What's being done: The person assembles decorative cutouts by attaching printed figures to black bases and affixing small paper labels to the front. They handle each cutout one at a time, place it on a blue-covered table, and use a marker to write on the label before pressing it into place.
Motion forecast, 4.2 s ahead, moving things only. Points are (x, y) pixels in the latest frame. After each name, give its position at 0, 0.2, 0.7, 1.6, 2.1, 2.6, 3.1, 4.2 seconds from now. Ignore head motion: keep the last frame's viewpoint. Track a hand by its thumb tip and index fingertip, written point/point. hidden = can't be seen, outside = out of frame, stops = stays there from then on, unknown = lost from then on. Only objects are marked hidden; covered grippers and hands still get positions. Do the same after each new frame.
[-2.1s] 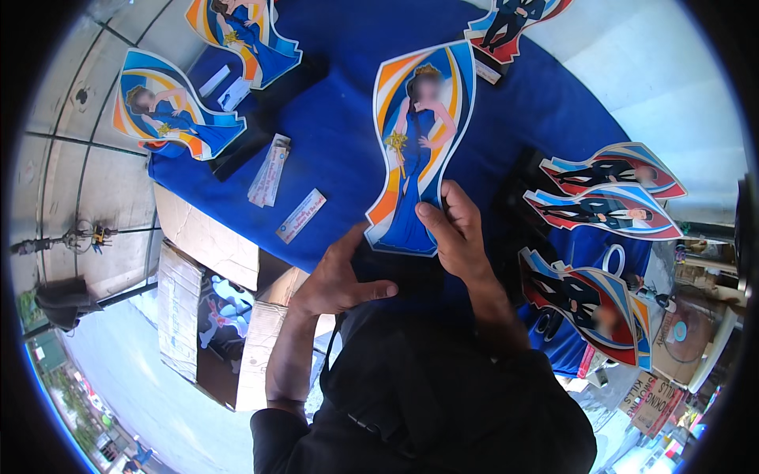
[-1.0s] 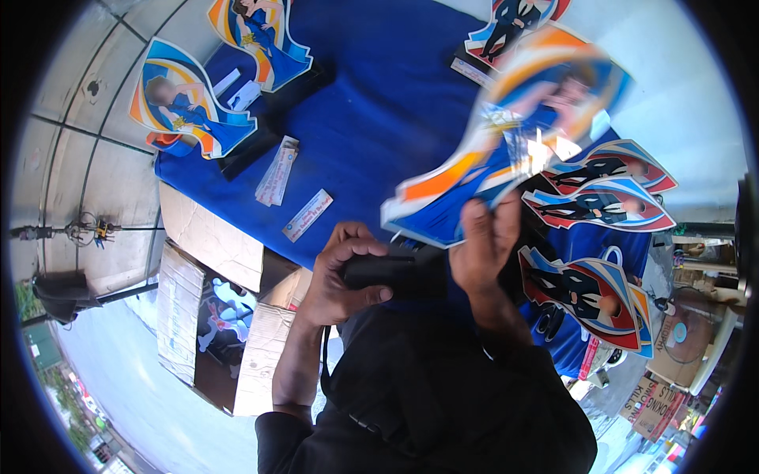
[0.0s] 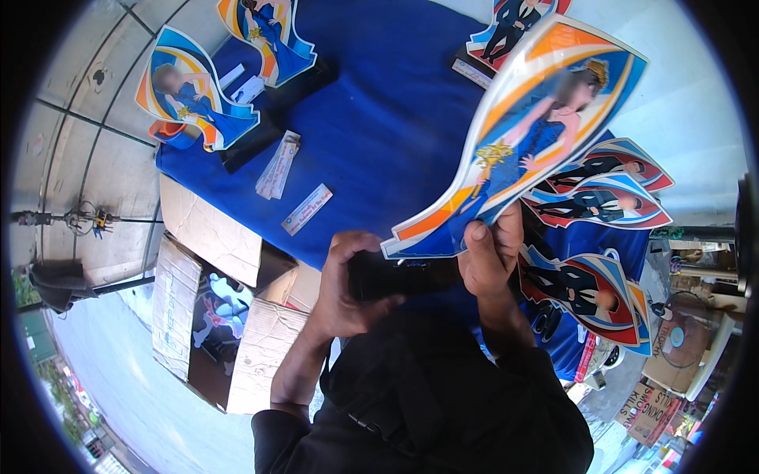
blue-gown woman cutout on black base: (504, 160) (527, 205) (536, 190) (432, 165) (440, 171) (431, 237) (441, 223) (408, 177)
left hand: (400, 299)/(371, 240) (396, 305)/(361, 261) (401, 315)/(357, 248) (392, 300)/(355, 222) (385, 291)/(355, 222) (391, 246)/(383, 211) (394, 241)/(383, 211) (334, 216)/(322, 192)
right hand: (474, 238)/(479, 184) (507, 239)/(531, 183) (497, 242)/(511, 189) (424, 230)/(425, 208) (419, 243)/(417, 204) (409, 234)/(407, 222) (412, 229)/(416, 220) (414, 201)/(419, 205)

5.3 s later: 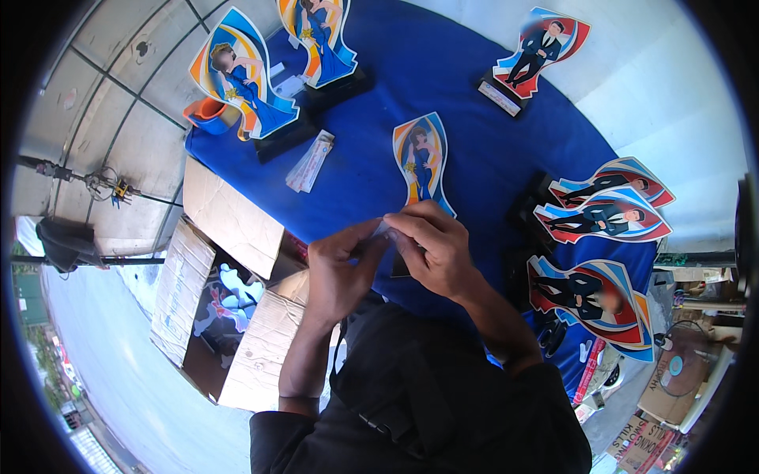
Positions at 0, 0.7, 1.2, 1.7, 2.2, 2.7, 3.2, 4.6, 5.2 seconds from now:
white printed label: (379, 230) (386, 233) (389, 234) (386, 241) (381, 276) (364, 278) (443, 260) (433, 259) (433, 259)
left hand: (381, 241)/(380, 218) (379, 237)/(383, 223) (380, 241)/(384, 227) (379, 247)/(383, 232) (372, 250)/(380, 232) (311, 249)/(322, 250) (332, 287)/(326, 276) (401, 283)/(394, 297) (398, 286)/(391, 300)
right hand: (395, 234)/(387, 217) (401, 244)/(395, 219) (404, 247)/(396, 222) (402, 249)/(394, 224) (399, 260)/(388, 236) (407, 282)/(410, 279) (476, 269)/(482, 262) (461, 275)/(471, 243) (459, 272)/(470, 241)

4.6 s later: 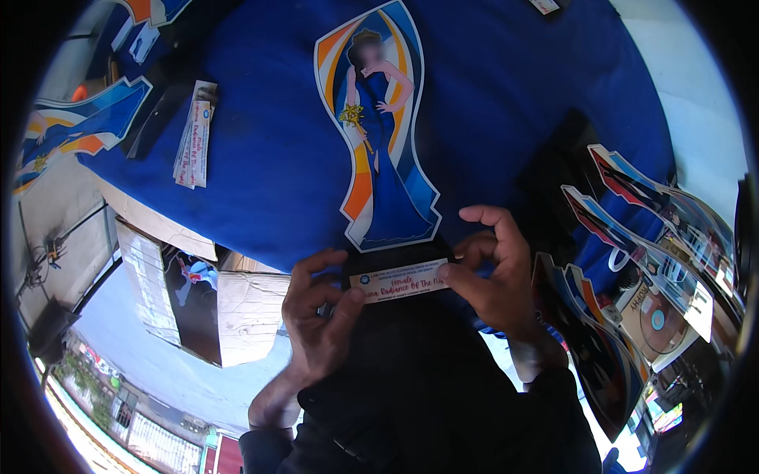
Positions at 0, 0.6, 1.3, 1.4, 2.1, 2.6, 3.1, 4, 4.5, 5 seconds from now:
blue-gown woman cutout on black base: (382, 148) (382, 148) (382, 148) (382, 148) (382, 148) (382, 148) (382, 148) (368, 136) outside outside
white printed label: (400, 281) (401, 277) (400, 275) (400, 276) (397, 275) (397, 270) (398, 269) (397, 260) (490, 10) (479, 2)
left hand: (359, 291)/(354, 306) (357, 287)/(350, 306) (358, 285)/(348, 303) (358, 285)/(348, 303) (357, 285)/(345, 303) (356, 280)/(350, 297) (354, 274)/(337, 290) (376, 285)/(335, 208) outside outside
right hand: (444, 268)/(462, 215) (442, 264)/(461, 215) (443, 262)/(460, 215) (443, 263)/(460, 214) (439, 263)/(453, 217) (439, 257)/(456, 215) (443, 251)/(466, 224) (449, 252)/(450, 232) (509, 32)/(545, 34) (506, 29)/(565, 23)

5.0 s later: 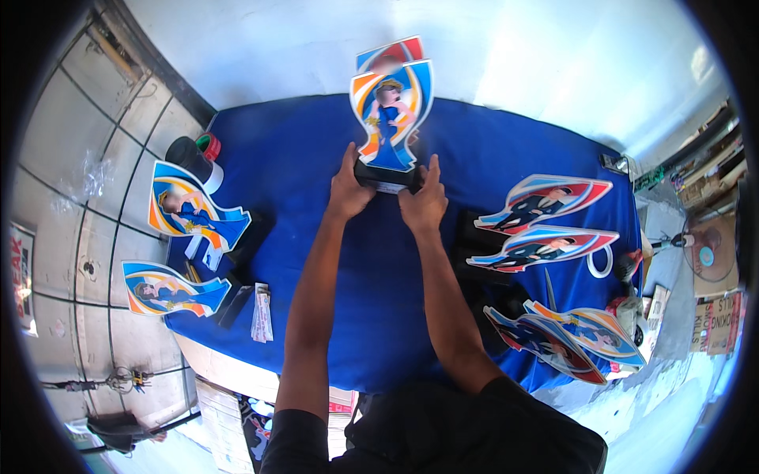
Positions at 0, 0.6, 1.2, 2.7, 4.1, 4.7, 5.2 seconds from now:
blue-gown woman cutout on black base: (389, 124) (431, 128) (416, 130) (375, 131) (373, 129) (375, 134) (393, 132)
suited man cutout on black base: (391, 53) (391, 53) (391, 53) (391, 53) (391, 53) (395, 68) (358, 65)
left hand: (372, 186)/(351, 144) (383, 190)/(358, 146) (377, 190)/(359, 152) (360, 194)/(353, 158) (362, 167)/(362, 156) (348, 150)/(353, 142) (352, 106)/(356, 100)
right hand: (406, 191)/(433, 157) (422, 184)/(444, 150) (458, 168)/(457, 156) (405, 193)/(417, 165) (407, 170)/(409, 168) (395, 192)/(407, 157) (407, 188)/(421, 164)

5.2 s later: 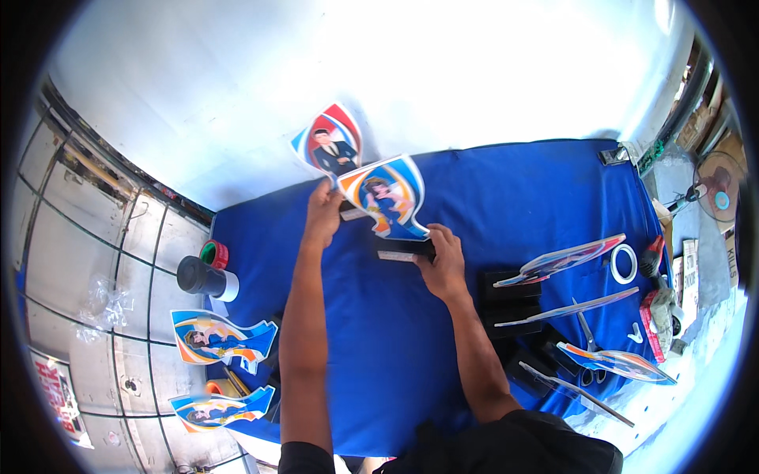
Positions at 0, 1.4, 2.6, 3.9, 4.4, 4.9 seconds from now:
blue-gown woman cutout on black base: (391, 207) (399, 158) stops
white printed label: (397, 256) (405, 194) stops
suited man cutout on black base: (336, 156) (324, 258) stops
suited man cutout on black base: (566, 389) (566, 389) (524, 372) (389, 400) stops
blue-gown woman cutout on black base: (608, 361) (608, 361) (606, 364) (408, 353) stops
left hand: (343, 189)/(346, 180) (467, 327)/(463, 303) (502, 369)/(508, 358) (383, 398)/(375, 391) (322, 452)/(318, 446) (319, 458)/(312, 449)
right hand: (419, 258)/(427, 231) (446, 395)/(450, 387) (594, 362)/(595, 348) (461, 352)/(460, 331) (537, 427)/(536, 423) (515, 420)/(518, 412)

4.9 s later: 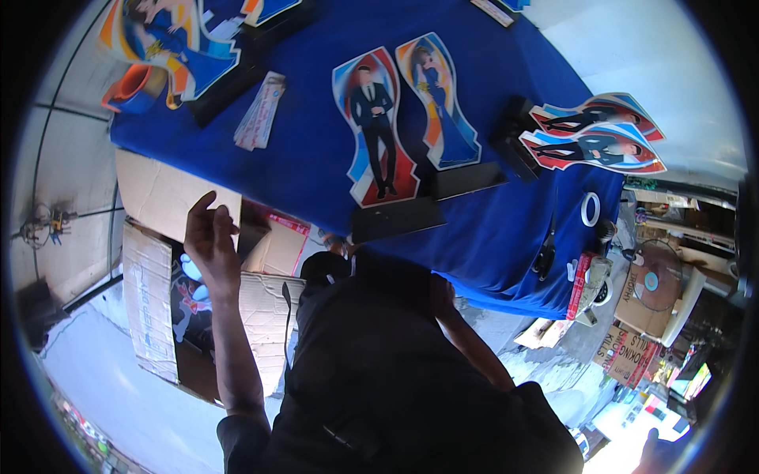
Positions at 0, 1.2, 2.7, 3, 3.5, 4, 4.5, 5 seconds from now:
silver marker: hidden (417, 231) (412, 202) (413, 200) (356, 181) (330, 196) (331, 197) (330, 202)
black marker cap: hidden (382, 287) (393, 282) (394, 281) (396, 283) (416, 273) stops
left hand: (220, 206)/(215, 192) (391, 299)/(379, 289) (397, 298)/(388, 287) (398, 298)/(388, 286) (402, 300)/(389, 289) (418, 292)/(407, 275) stops
right hand: (420, 285)/(424, 280) (377, 245)/(371, 228) (379, 218)/(381, 209) (379, 218)/(381, 208) (348, 216)/(350, 207) (341, 223)/(352, 210) stops

